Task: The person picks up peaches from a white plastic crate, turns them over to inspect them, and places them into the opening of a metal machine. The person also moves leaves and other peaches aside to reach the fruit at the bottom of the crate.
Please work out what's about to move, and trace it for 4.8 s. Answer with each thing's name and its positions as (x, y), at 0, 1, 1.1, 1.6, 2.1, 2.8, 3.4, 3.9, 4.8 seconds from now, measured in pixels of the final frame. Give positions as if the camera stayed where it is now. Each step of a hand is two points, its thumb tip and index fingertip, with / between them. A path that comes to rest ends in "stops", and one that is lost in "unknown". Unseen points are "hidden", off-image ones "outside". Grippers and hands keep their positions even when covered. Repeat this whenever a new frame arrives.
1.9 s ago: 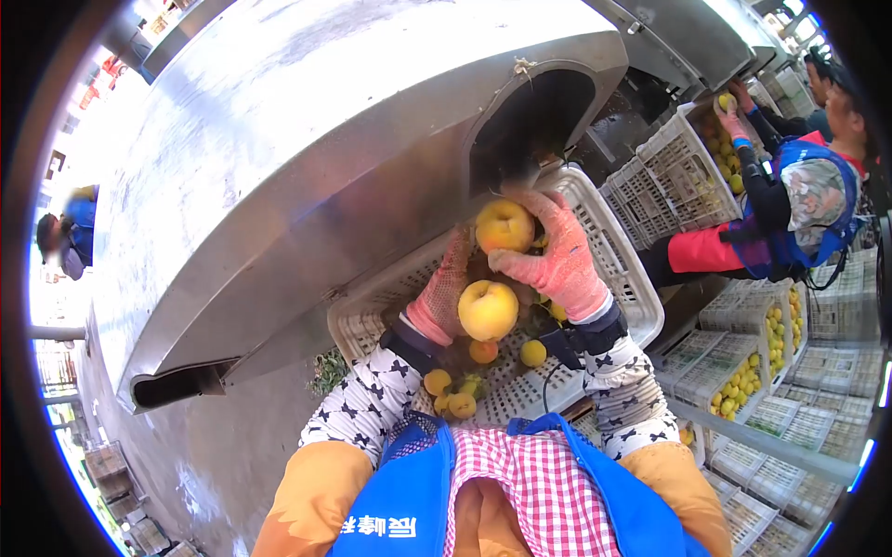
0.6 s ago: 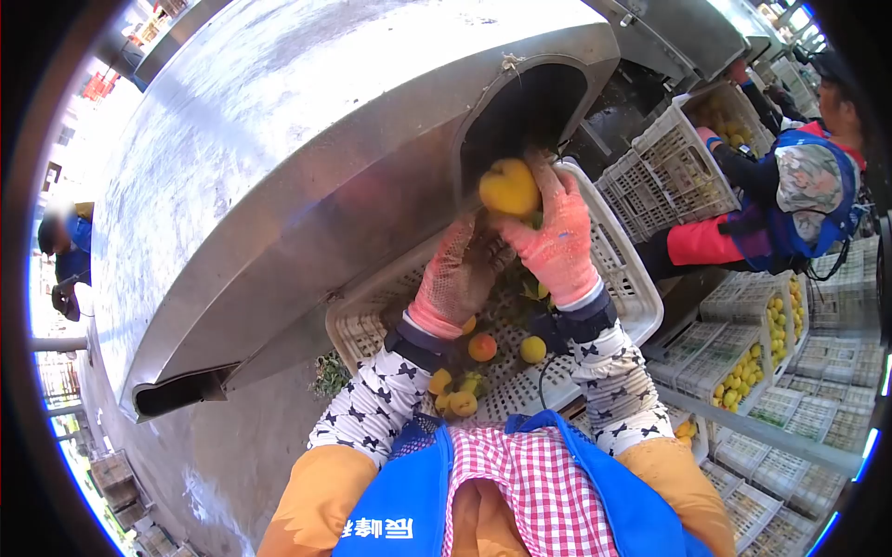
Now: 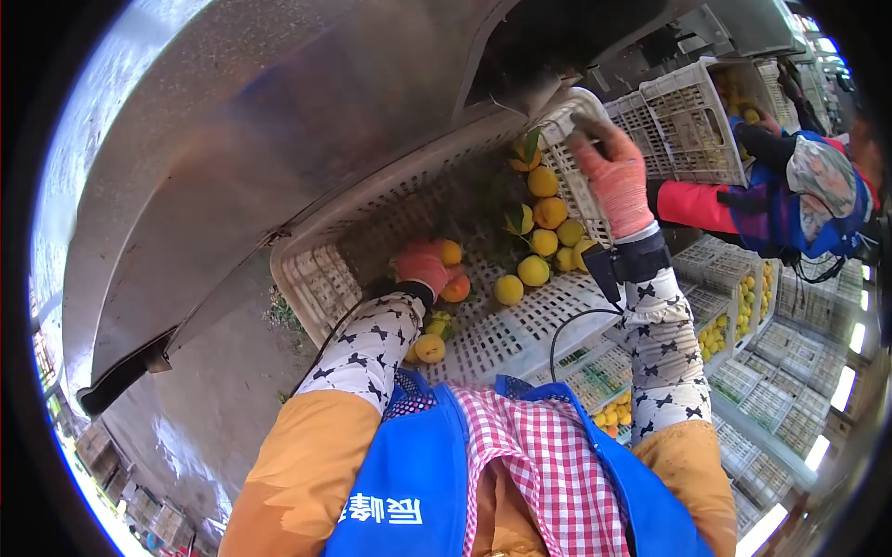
orange-yellow peach: (449, 252) (470, 194) (494, 184) (425, 223) (406, 201) (540, 79) hidden hidden hidden
yellow peach: hidden (464, 254) (496, 258) (434, 287) (411, 281) (472, 238) (470, 205) (520, 187) hidden
yellow peach with long leaves: (544, 242) (552, 199) (564, 186) (521, 67) hidden hidden hidden hidden hidden
left hand: (458, 270)/(432, 242) (450, 193)/(483, 194) (468, 179)/(517, 172) (397, 225)/(446, 219) (360, 211)/(425, 190) (437, 154)/(489, 178) (433, 185)/(459, 163) (468, 172)/(512, 167) (469, 298)/(459, 288)
right hand: (561, 149)/(570, 121) (551, 235)/(568, 160) (547, 227)/(580, 148) (489, 82)/(545, 35) (507, 306)/(498, 229) (512, 101)/(566, 58) (488, 235)/(519, 143) (510, 243)/(562, 147) (517, 215)/(518, 193)

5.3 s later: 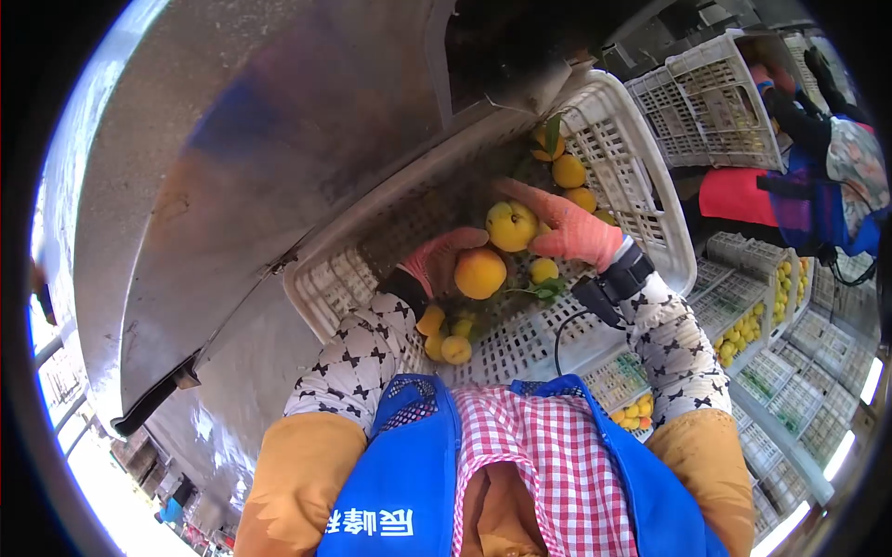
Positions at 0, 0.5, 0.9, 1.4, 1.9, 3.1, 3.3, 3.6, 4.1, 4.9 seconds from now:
red-blushed peach: (479, 273) (538, 275) (491, 221) (507, 228) (565, 208) hidden hidden hidden hidden hidden
yellow peach: (510, 226) (579, 182) hidden hidden hidden hidden hidden hidden hidden hidden
yellow peach: (549, 234) (549, 234) (549, 234) hidden hidden (536, 235) (543, 211) (608, 174) outside hidden
orange-yellow peach: (429, 320) (429, 320) (429, 320) (429, 320) hidden hidden (440, 329) (479, 284) (453, 307) (483, 251)
yellow peach with leaves: (463, 327) (463, 327) (463, 327) (463, 327) (463, 327) (470, 322) (471, 321) (493, 208) (446, 218) (528, 62)
left hand: (488, 242)/(501, 249) (508, 151)/(566, 152) (450, 169)/(494, 171) (450, 177)/(504, 160) (491, 197)/(522, 140) (475, 341)/(465, 311) (473, 318)/(467, 294) (456, 215)/(497, 204) (411, 221)/(471, 200) (424, 182)/(477, 169)
right hand: (525, 254)/(500, 191) (545, 227)/(594, 121) (483, 49)/outside (512, 262)/(526, 153) (512, 228)/(586, 126) (547, 244)/(542, 217) (545, 236)/(545, 180) (588, 195)/(602, 121) (512, 31)/outside (507, 89)/(571, 25)

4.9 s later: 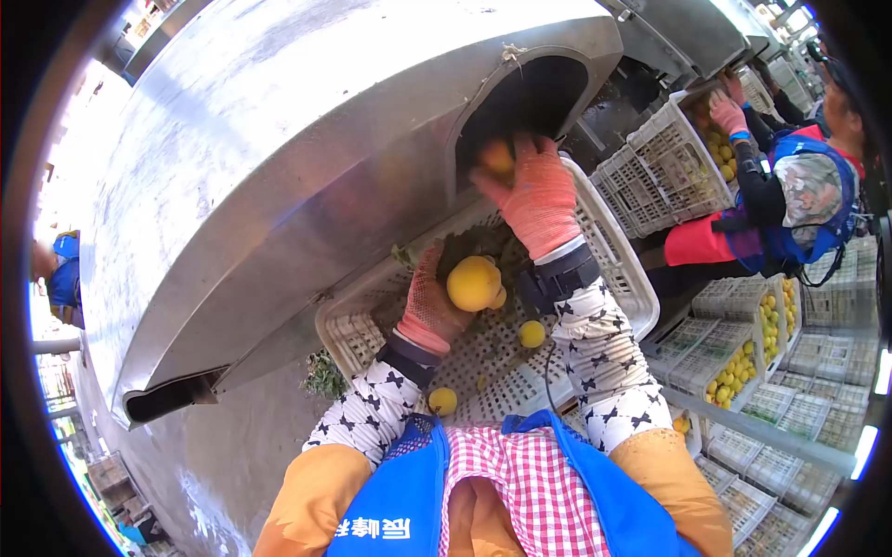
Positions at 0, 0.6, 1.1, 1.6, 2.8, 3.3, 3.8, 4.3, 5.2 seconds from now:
yellow peach: (531, 334) (531, 334) (531, 334) (524, 335) (491, 150) hidden hidden hidden hidden
orange-yellow peach: (474, 283) (468, 261) (476, 128) hidden hidden hidden hidden hidden hidden
yellow peach with a blush: (496, 297) (496, 297) (496, 297) hidden hidden hidden (483, 290) (457, 237) (461, 254)
yellow peach: (442, 401) (442, 401) (442, 401) (442, 401) hidden hidden (463, 317) (461, 296) (447, 308)
orange peach: (556, 274) (556, 274) (556, 274) (556, 274) hidden hidden (524, 269) (525, 229) hidden
left hand: (433, 243)/(469, 234) (432, 250)/(458, 231) (443, 276)/(452, 278) (490, 311)/(482, 301) (448, 402)/(442, 396) (441, 410)/(442, 401) (480, 293)/(484, 296) (420, 245)/(477, 237) (455, 271)/(455, 232)
right hand: (487, 177)/(524, 130) (456, 297)/(488, 225) (486, 151)/(505, 121) (536, 349)/(535, 338) (472, 165)/(507, 128) (553, 256)/(555, 244) (526, 257)/(530, 254) (511, 271)/(540, 191) (486, 266)/(500, 203)

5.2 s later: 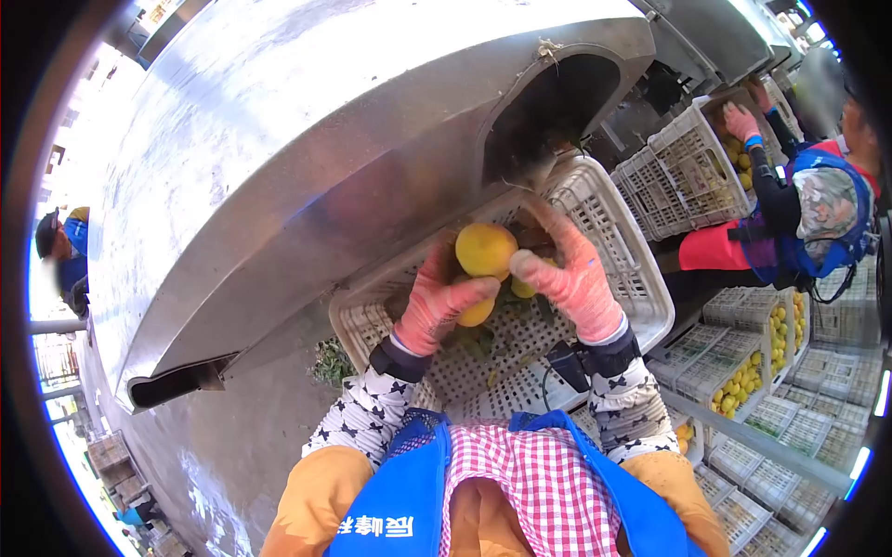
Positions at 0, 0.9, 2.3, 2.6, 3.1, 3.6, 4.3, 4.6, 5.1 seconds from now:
yellow peach: (472, 306) (469, 272) (523, 157) (511, 114) hidden hidden hidden hidden hidden
greenish-yellow peach: (524, 285) (524, 285) (524, 285) (524, 285) (515, 276) (551, 228) (515, 113) hidden hidden
yellow peach with a red streak: (487, 292) (487, 292) (487, 292) (490, 289) (479, 312) (507, 272) (482, 268) (502, 253) (510, 124)
left hand: (479, 268)/(479, 228) (446, 248)/(469, 241) (488, 256)/(485, 252) (499, 302)/(486, 271) (486, 295)/(488, 300) (518, 241)/(529, 241) (449, 248)/(474, 244) (469, 236)/(496, 230) (471, 252)/(492, 260)
right hand: (511, 264)/(526, 201) (501, 150)/(534, 105) (516, 175)/(543, 130) (509, 129)/(525, 95) (511, 289)/(522, 268) (536, 269)/(538, 203) (520, 148)/(543, 106) (489, 300)/(514, 223) (497, 142)/(533, 103)

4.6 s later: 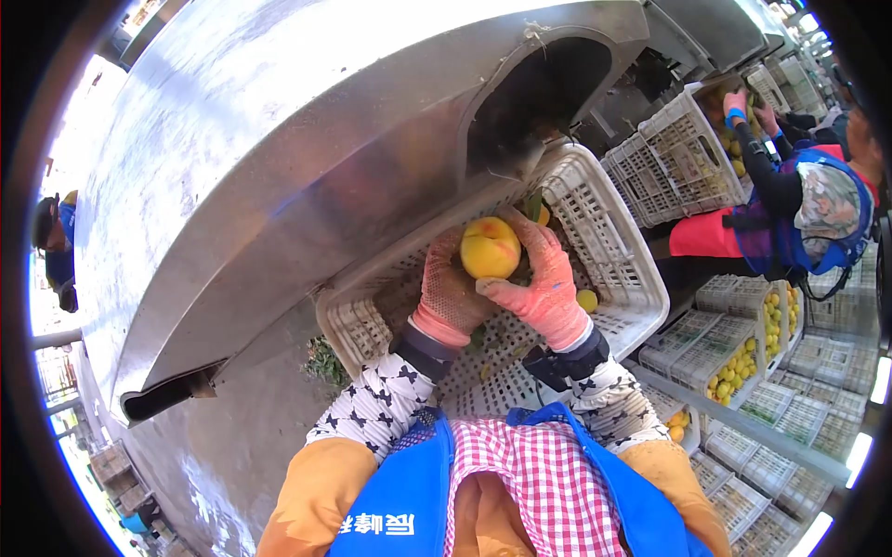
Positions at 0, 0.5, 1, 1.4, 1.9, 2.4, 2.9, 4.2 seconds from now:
yellow peach: hidden hidden (527, 245) (507, 258) hidden hidden hidden hidden
orange-yellow peach with a leaf: (539, 214) (539, 214) (539, 214) (539, 214) (534, 214) (531, 214) (527, 246) hidden
yellow peach with a red streak: (491, 248) (496, 111) hidden hidden hidden hidden hidden hidden
yellow peach: (587, 301) hidden hidden hidden hidden hidden hidden (516, 253)
left hand: (456, 230)/(484, 222) (459, 246)/(481, 253) (481, 267)/(488, 271) (484, 227)/(510, 233) (473, 251)/(491, 259) (474, 263)/(491, 269) (508, 240)/(534, 225) (516, 298)/(519, 268)
right hand: (478, 297)/(503, 216) (483, 131)/(521, 90) (524, 248)/(541, 239) (515, 283)/(510, 220) (487, 152)/(521, 96) (525, 217)/(543, 199) (520, 280)/(548, 210) (515, 281)/(521, 227)

